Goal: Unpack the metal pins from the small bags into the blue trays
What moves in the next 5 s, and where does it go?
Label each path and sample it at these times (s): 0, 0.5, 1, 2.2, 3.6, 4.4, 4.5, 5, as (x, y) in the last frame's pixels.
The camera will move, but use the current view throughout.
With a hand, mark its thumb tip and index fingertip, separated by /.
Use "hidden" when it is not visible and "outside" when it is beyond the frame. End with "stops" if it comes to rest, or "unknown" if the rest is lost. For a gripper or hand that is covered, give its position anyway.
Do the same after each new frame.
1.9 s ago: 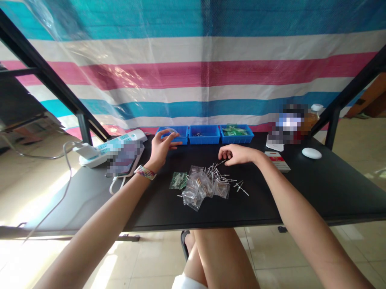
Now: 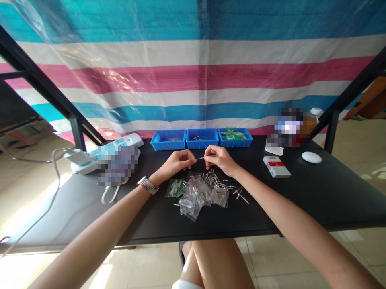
thin metal pin: hidden hidden (217, 171) (198, 159) hidden hidden hidden hidden
thin metal pin: hidden hidden hidden hidden hidden (213, 173) (214, 171) (201, 162)
right hand: (202, 159)/(207, 157) (214, 165)/(211, 164) (221, 170)/(219, 169) (201, 160)/(205, 157) (213, 173)/(210, 172) (218, 172)/(215, 172) (219, 171)/(217, 171) (204, 166)/(205, 162)

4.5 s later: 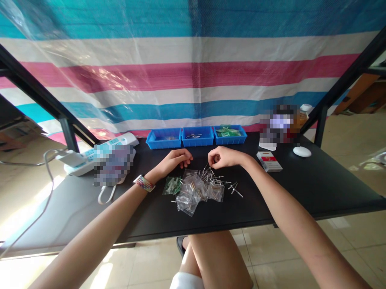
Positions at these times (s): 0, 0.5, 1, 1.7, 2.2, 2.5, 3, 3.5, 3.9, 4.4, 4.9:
thin metal pin: (210, 168) (196, 160) (194, 159) (195, 157) (197, 137) hidden hidden hidden hidden hidden hidden
thin metal pin: hidden hidden hidden hidden hidden hidden (202, 171) (198, 157) (194, 155) stops
right hand: (215, 168)/(212, 167) (200, 163)/(201, 160) (198, 160)/(200, 158) (198, 157)/(200, 155) (201, 140)/(201, 139) (204, 152)/(203, 152) (207, 171)/(204, 171) (199, 156)/(204, 153) (196, 156)/(199, 155) stops

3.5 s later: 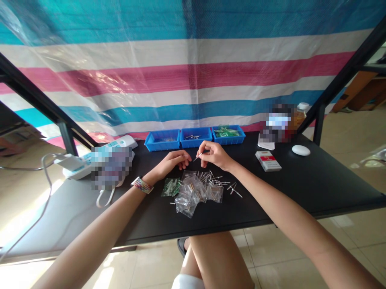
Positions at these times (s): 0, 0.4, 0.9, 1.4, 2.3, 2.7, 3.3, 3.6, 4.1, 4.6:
small clear plastic bag: hidden hidden hidden hidden (188, 175) (192, 157) (190, 154) (189, 156) (167, 137) hidden
left hand: (190, 156)/(190, 162) (190, 157)/(188, 162) (189, 156)/(187, 161) (192, 159)/(187, 161) (188, 156)/(188, 156) (192, 162)/(191, 160) (190, 154)/(184, 167) (188, 154)/(188, 159) (166, 139)/(165, 138) (162, 139)/(163, 135)
right hand: (197, 157)/(202, 154) (194, 157)/(197, 156) (195, 158)/(198, 154) (194, 157)/(200, 156) (192, 174)/(193, 172) (193, 154)/(198, 155) (193, 157)/(194, 156) (197, 159)/(189, 160) (210, 165)/(205, 167) (216, 172)/(212, 174)

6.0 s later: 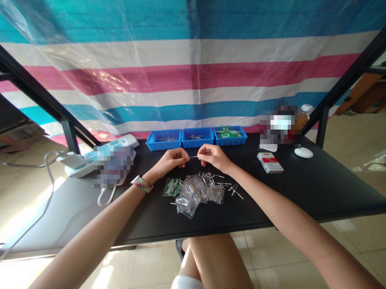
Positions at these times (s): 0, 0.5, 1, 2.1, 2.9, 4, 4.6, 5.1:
thin metal pin: hidden hidden hidden hidden (194, 159) (193, 158) (201, 137) hidden
left hand: (191, 160)/(187, 161) (190, 157)/(187, 162) (189, 154)/(185, 158) (188, 175)/(194, 173) (192, 162)/(188, 160) (191, 158)/(188, 158) (192, 160)/(190, 160) (191, 163)/(190, 163)
right hand: (197, 157)/(200, 157) (197, 158)/(201, 156) (198, 153)/(202, 151) (202, 148)/(200, 148) (195, 158)/(196, 158) (196, 159)/(197, 157) (203, 139)/(203, 138) (219, 180)/(221, 175)

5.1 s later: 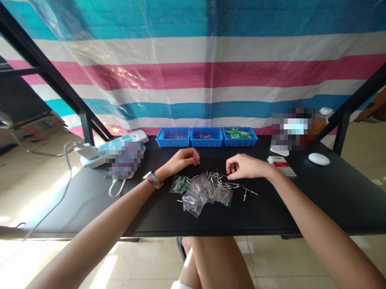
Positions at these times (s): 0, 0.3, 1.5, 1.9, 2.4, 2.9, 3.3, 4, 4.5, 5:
thin metal pin: (224, 176) (221, 156) (205, 158) (205, 158) (205, 158) hidden hidden hidden hidden hidden
left hand: (199, 161)/(197, 161) (200, 159)/(198, 160) (203, 163)/(200, 163) (203, 158)/(198, 164) (202, 159)/(197, 160) (199, 156)/(198, 156) (200, 156)/(199, 157) (206, 165)/(205, 166) (204, 162)/(201, 162) (204, 160)/(199, 159)
right hand: (227, 181)/(229, 175) (223, 162)/(226, 162) (209, 159)/(211, 158) (208, 160)/(210, 158) (208, 159)/(213, 158) (217, 163)/(213, 163) (222, 170)/(219, 171) (206, 163)/(209, 158) (207, 157)/(208, 155) (206, 158)/(209, 158)

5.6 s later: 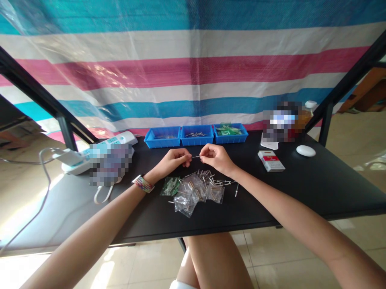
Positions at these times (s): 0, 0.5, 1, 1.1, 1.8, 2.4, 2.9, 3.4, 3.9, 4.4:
thin metal pin: hidden hidden hidden hidden (201, 171) (198, 164) (196, 158) (197, 157) (196, 153) hidden
left hand: (194, 155)/(190, 162) (193, 154)/(190, 158) (191, 156)/(191, 157) (191, 156)/(191, 157) (192, 156)/(192, 157) (194, 157)/(194, 162) (195, 159)/(192, 163) (194, 159)/(190, 161) (191, 154)/(190, 160) (187, 152)/(188, 155)
right hand: (200, 159)/(202, 157) (201, 154)/(205, 152) (202, 166)/(198, 167) (202, 170)/(197, 172) (206, 171)/(204, 173) (205, 166)/(204, 164) (200, 161)/(202, 158) (199, 159)/(203, 156) (200, 153)/(204, 151) (189, 184)/(189, 178)

